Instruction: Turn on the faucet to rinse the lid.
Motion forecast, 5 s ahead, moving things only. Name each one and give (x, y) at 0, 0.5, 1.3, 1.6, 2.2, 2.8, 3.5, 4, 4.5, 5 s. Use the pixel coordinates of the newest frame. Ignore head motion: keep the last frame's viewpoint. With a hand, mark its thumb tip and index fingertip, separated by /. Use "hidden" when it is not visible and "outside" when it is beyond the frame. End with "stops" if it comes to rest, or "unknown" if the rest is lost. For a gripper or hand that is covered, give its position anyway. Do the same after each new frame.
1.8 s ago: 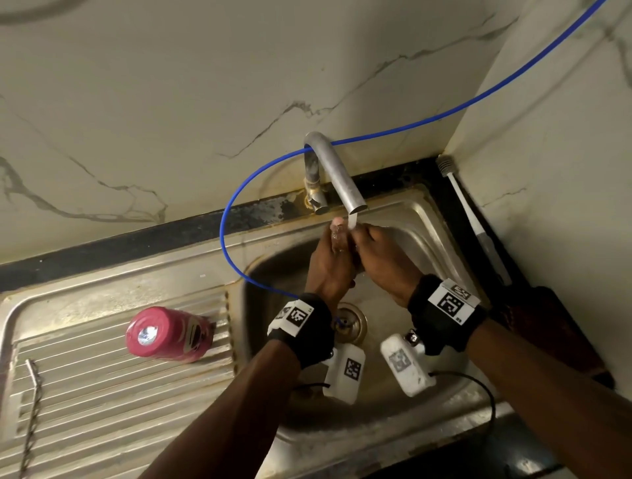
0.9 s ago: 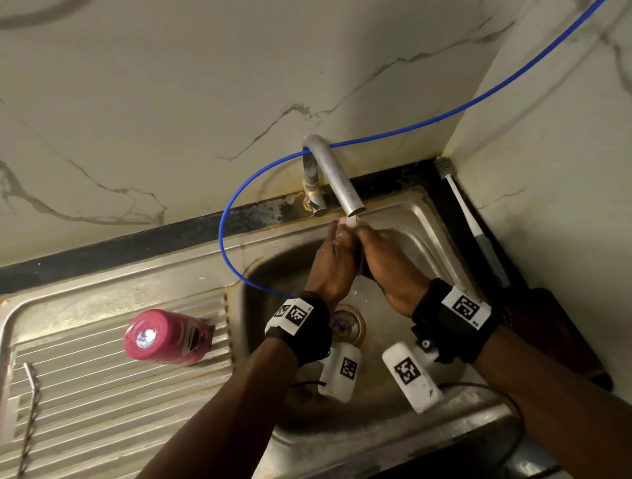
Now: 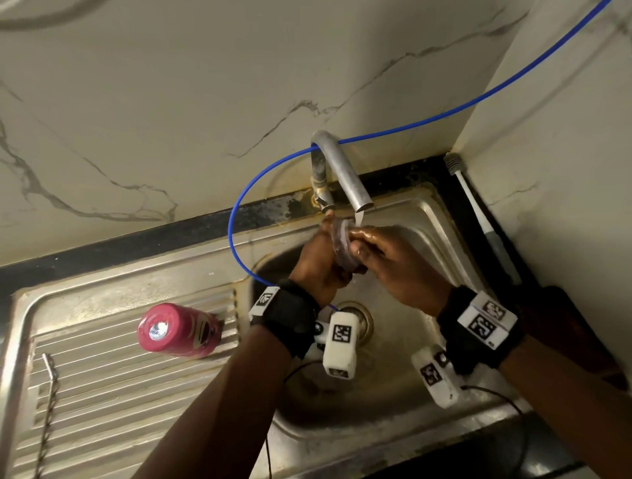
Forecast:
clear plastic lid: (345, 245) (345, 239) (348, 245) (352, 245) (364, 248) (362, 244) (360, 257) (361, 253) (353, 241) (358, 247)
left hand: (335, 207)/(364, 234) (337, 204)/(367, 231) (343, 210)/(377, 231) (348, 225)/(366, 237) (349, 223)/(371, 231) (344, 215)/(376, 230) (351, 225)/(369, 232) (345, 226)/(363, 233) (330, 216)/(356, 227) (328, 213)/(355, 229)
right hand: (353, 245)/(342, 235) (373, 271)/(349, 245) (355, 284)/(336, 241) (363, 252)/(361, 258) (371, 208)/(365, 221) (368, 207)/(364, 219) (361, 214)/(353, 220) (364, 214)/(351, 223) (345, 237)/(355, 215) (360, 242)/(360, 222)

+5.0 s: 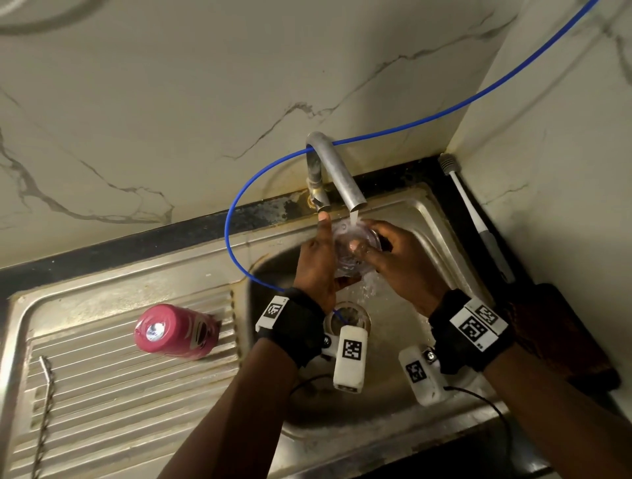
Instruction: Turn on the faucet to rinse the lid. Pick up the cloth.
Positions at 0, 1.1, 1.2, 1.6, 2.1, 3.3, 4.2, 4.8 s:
clear plastic lid: (354, 247) (349, 249) (349, 249) (355, 280) (342, 333) (204, 398) stops
left hand: (323, 213)/(351, 229) (323, 192)/(327, 185) (323, 193)/(323, 182) (318, 271)/(332, 265) (315, 343)/(321, 325) (176, 423)/(183, 407) (332, 395)/(332, 379) (433, 352)/(441, 353)
right hand: (355, 242)/(355, 222) (349, 249)/(356, 225) (349, 251)/(357, 226) (362, 292)/(364, 262) (352, 324)/(358, 301) (214, 384)/(221, 375) (363, 397)/(361, 388) (471, 353)/(481, 346)

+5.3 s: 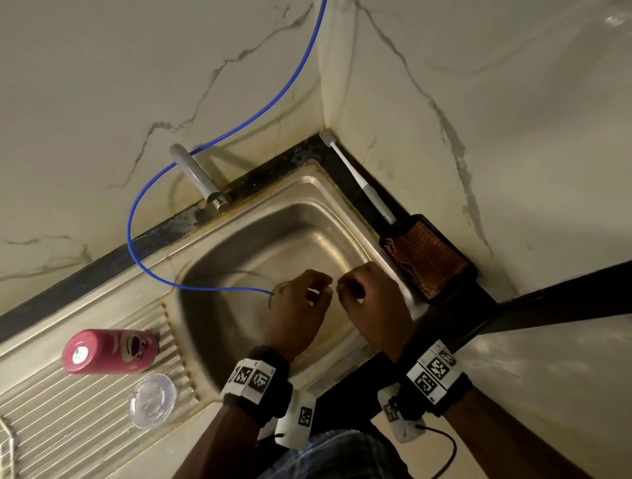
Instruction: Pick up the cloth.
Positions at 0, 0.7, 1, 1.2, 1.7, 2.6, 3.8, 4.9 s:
red checkered cloth: (427, 258) (427, 258) (427, 258) (427, 258) (418, 254) (419, 254) (422, 257) (374, 235)
left hand: (324, 289)/(325, 281) (368, 308)/(365, 287) (407, 309)/(413, 273) (405, 315)/(413, 276) (407, 318)/(416, 273) (408, 316)/(411, 274) (413, 319)/(415, 272) (334, 241)/(363, 243)
right hand: (341, 287)/(343, 281) (428, 279)/(425, 266) (460, 267)/(462, 270) (460, 272)/(465, 272) (443, 258)/(453, 256) (449, 268)/(451, 268) (443, 270)/(453, 279) (373, 239)/(359, 230)

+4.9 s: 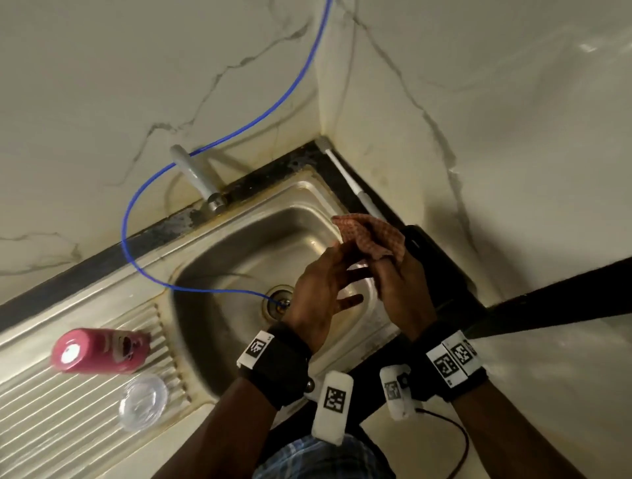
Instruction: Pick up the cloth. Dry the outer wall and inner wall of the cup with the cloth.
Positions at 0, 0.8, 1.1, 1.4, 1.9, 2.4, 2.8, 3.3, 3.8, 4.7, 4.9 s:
pink steel tumbler cup: (101, 351) (101, 351) (101, 351) (101, 351) (101, 351) (117, 345) (89, 333) (89, 353) (23, 312) (15, 263) (43, 284)
red checkered cloth: (370, 238) (189, 351) (164, 395) (159, 362) (188, 337) (227, 349) (229, 345) (127, 311) (17, 343) (50, 362) (56, 265)
left hand: (332, 243)/(359, 246) (112, 338)/(167, 323) (70, 380)/(123, 368) outside/(61, 391) (86, 382)/(39, 341) (94, 366)/(95, 319) (52, 365)/(30, 354) (41, 429)/(53, 374) outside outside outside/(2, 310)
right hand: (370, 241)/(357, 232) (191, 376)/(175, 377) (138, 409)/(126, 414) (140, 363)/(131, 349) (168, 342)/(156, 326) (220, 331)/(211, 328) (220, 339)/(216, 320) (107, 311)/(82, 290) outside (7, 385)/outside outside

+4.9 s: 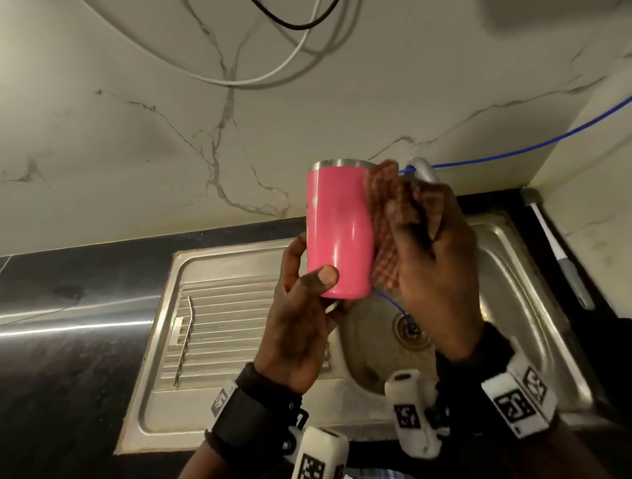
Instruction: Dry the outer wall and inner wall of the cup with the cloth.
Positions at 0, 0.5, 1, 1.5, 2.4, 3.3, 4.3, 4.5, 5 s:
pink steel tumbler cup: (340, 229) (324, 207) (331, 200) (352, 226) (338, 252) (355, 252) (358, 245) (361, 246) (343, 250)
red checkered cloth: (393, 222) (374, 260) (380, 248) (413, 222) (385, 259) (405, 208) (414, 269) (415, 272) (390, 266)
left hand: (337, 281)/(325, 236) (327, 259)/(308, 219) (333, 255)/(309, 211) (348, 280)/(333, 239) (364, 278)/(317, 227) (384, 280)/(331, 224) (376, 276)/(336, 219) (366, 274)/(344, 222) (373, 266)/(328, 217)
right hand: (396, 203)/(391, 191) (370, 283)/(363, 244) (353, 271)/(358, 224) (398, 213)/(399, 175) (370, 279)/(375, 233) (390, 225)/(385, 186) (406, 258)/(395, 232) (416, 256)/(401, 224) (378, 281)/(384, 234)

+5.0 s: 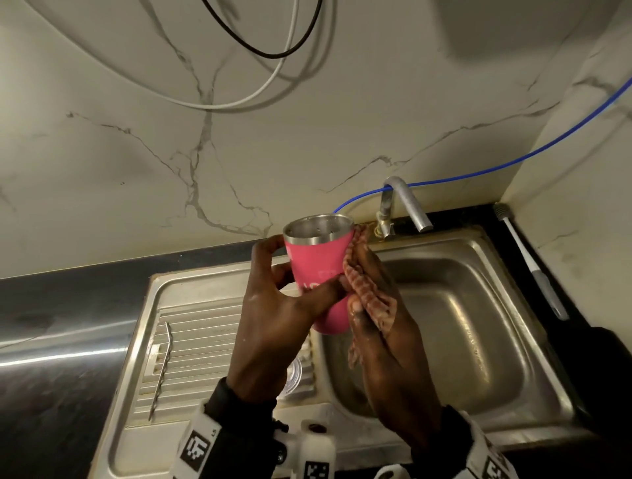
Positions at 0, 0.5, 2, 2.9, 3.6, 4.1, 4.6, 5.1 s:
pink steel tumbler cup: (322, 273) (323, 263) (346, 268) (340, 272) (318, 252) (339, 274) (332, 282) (312, 277)
red checkered cloth: (368, 288) (380, 294) (399, 283) (398, 295) (364, 324) (374, 350) (393, 293) (349, 287)
left hand: (352, 288)/(306, 240) (345, 291)/(293, 235) (347, 296)/(318, 236) (373, 304)/(319, 234) (349, 280)/(288, 219) (359, 308)/(308, 238) (362, 281)/(306, 249) (311, 244)/(331, 255)
right hand: (357, 304)/(362, 256) (378, 273)/(358, 246) (390, 289)/(382, 251) (397, 305)/(365, 277) (394, 285)/(347, 289) (385, 295)/(340, 298) (392, 288)/(373, 251) (336, 326)/(328, 274)

